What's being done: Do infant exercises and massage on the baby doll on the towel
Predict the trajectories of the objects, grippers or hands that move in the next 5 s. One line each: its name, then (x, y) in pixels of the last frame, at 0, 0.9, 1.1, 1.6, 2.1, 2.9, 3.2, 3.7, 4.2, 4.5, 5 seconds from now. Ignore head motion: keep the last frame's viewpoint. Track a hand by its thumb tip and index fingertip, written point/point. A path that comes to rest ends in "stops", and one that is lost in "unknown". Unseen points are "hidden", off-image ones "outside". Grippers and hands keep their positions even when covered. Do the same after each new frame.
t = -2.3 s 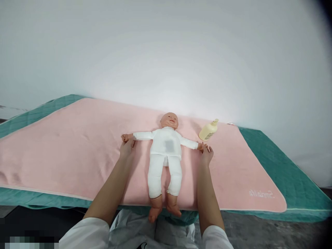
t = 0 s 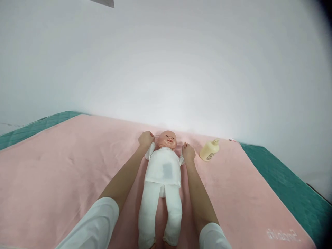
left hand: (153, 138)/(152, 138) (150, 132)/(147, 125) (141, 136)/(139, 129) (131, 173)/(128, 164) (132, 187)/(133, 183) (136, 139)/(126, 132) (151, 132)/(151, 130) (155, 140)/(154, 136) (155, 142)/(153, 141) (155, 138)/(154, 135) (146, 139)/(144, 133)
right hand: (182, 142)/(184, 141) (192, 144)/(197, 140) (196, 150)/(200, 145) (196, 188)/(200, 177) (192, 195)/(193, 187) (196, 156)/(203, 148) (187, 140)/(188, 136) (180, 141)/(182, 138) unknown

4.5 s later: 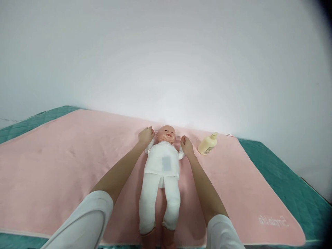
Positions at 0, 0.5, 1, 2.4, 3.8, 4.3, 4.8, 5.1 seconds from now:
left hand: (154, 133)/(153, 129) (145, 133)/(143, 127) (130, 162)/(126, 153) (125, 154)/(119, 147) (155, 138)/(154, 137) (149, 129)/(146, 127) (141, 152)/(138, 143) (132, 170)/(133, 164)
right hand: (180, 139)/(182, 136) (193, 152)/(200, 144) (195, 184)/(202, 172) (192, 166)/(203, 156) (179, 139)/(182, 137) (186, 137)/(187, 134) (189, 158)/(192, 146) (187, 174)/(188, 162)

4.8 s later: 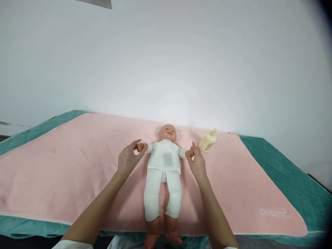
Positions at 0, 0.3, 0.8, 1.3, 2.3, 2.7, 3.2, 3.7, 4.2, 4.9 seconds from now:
left hand: (144, 149)/(141, 140) (137, 165)/(137, 160) (138, 171)/(138, 172) (134, 161)/(129, 155) (155, 134)/(153, 130) (155, 133)/(154, 134) (153, 135)/(149, 130) (144, 135)/(138, 128) (138, 158)/(134, 151) (136, 173)/(138, 165)
right hand: (189, 153)/(192, 142) (188, 168)/(188, 157) (186, 177)/(187, 166) (195, 166)/(201, 158) (182, 137)/(181, 134) (180, 138)/(179, 136) (183, 138)/(182, 136) (192, 141)/(198, 137) (193, 170)/(197, 165) (189, 179)/(192, 174)

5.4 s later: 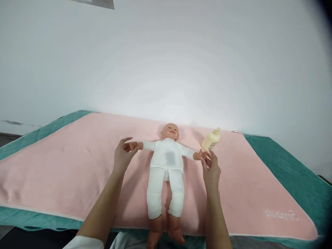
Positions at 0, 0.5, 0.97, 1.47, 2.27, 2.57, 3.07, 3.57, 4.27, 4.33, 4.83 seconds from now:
left hand: (139, 147)/(132, 139) (155, 130)/(151, 121) (157, 133)/(155, 129) (157, 133)/(154, 130) (140, 140)/(138, 138) (136, 161)/(136, 156) (140, 173)/(140, 167) (133, 155)/(119, 150) (155, 132)/(149, 123) (155, 132)/(149, 123) (158, 133)/(157, 134)
right hand: (201, 157)/(207, 150) (184, 136)/(186, 132) (176, 133)/(179, 130) unknown

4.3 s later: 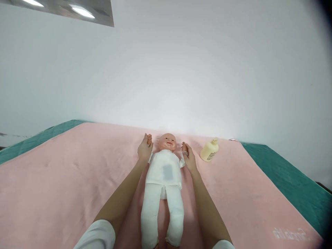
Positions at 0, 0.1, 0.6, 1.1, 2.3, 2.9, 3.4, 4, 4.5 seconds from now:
left hand: (152, 142)/(146, 133) (152, 142)/(146, 134) (155, 143)/(154, 144) (154, 144)/(153, 140) (133, 172)/(131, 164) (134, 184)/(134, 173) (135, 183)/(134, 173) (132, 184)/(132, 173) (134, 191)/(126, 176)

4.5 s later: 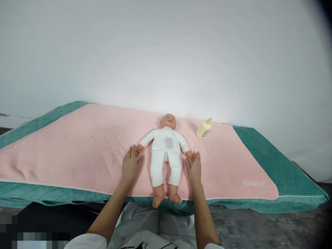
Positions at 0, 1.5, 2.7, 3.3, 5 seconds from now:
left hand: (142, 155)/(135, 146) (134, 157)/(140, 152) (162, 177)/(150, 161) (151, 175)/(149, 160) (138, 180)/(137, 161)
right hand: (187, 159)/(198, 151) (192, 159)/(186, 157) (175, 175)/(182, 163) (181, 174)/(183, 163) (198, 137)/(200, 134)

